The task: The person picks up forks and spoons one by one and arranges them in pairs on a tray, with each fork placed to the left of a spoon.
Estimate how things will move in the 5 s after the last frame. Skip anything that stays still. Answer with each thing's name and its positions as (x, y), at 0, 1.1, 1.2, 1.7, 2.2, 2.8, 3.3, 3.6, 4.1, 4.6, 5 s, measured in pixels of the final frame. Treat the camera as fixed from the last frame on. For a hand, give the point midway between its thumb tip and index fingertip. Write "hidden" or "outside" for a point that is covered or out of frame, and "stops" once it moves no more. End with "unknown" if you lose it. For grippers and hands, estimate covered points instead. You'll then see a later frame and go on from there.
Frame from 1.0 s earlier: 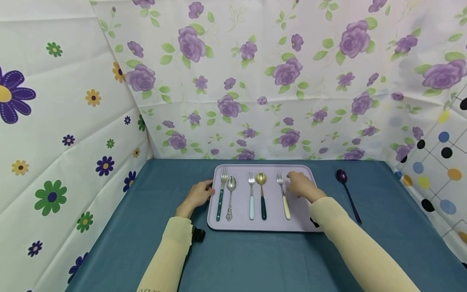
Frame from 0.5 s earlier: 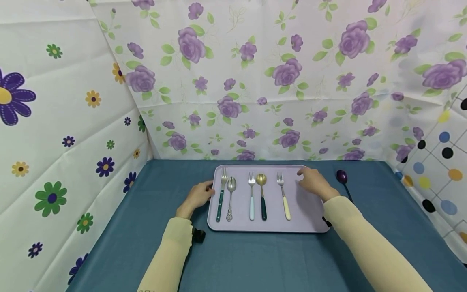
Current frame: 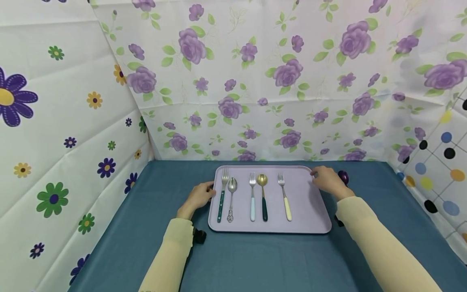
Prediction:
dark purple spoon: (350, 196) (350, 196) (350, 196) (351, 196) (350, 196) (350, 196) (346, 193) (339, 191) (328, 190) (319, 191) (313, 190)
right hand: (307, 176) (335, 174) (338, 175) (342, 182) (341, 188) (340, 187) (336, 184) (328, 177) (318, 176) (309, 178) (304, 177)

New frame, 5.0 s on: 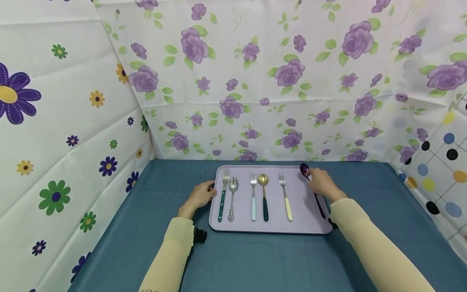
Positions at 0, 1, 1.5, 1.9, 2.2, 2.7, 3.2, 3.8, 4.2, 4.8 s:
dark purple spoon: (314, 191) (301, 195) (298, 197) (297, 197) (297, 198) (296, 196) (296, 196) (295, 195) (296, 195) hidden
right hand: (305, 178) (292, 181) (290, 184) (289, 184) (290, 185) (290, 187) (289, 187) (289, 185) (289, 183) unknown

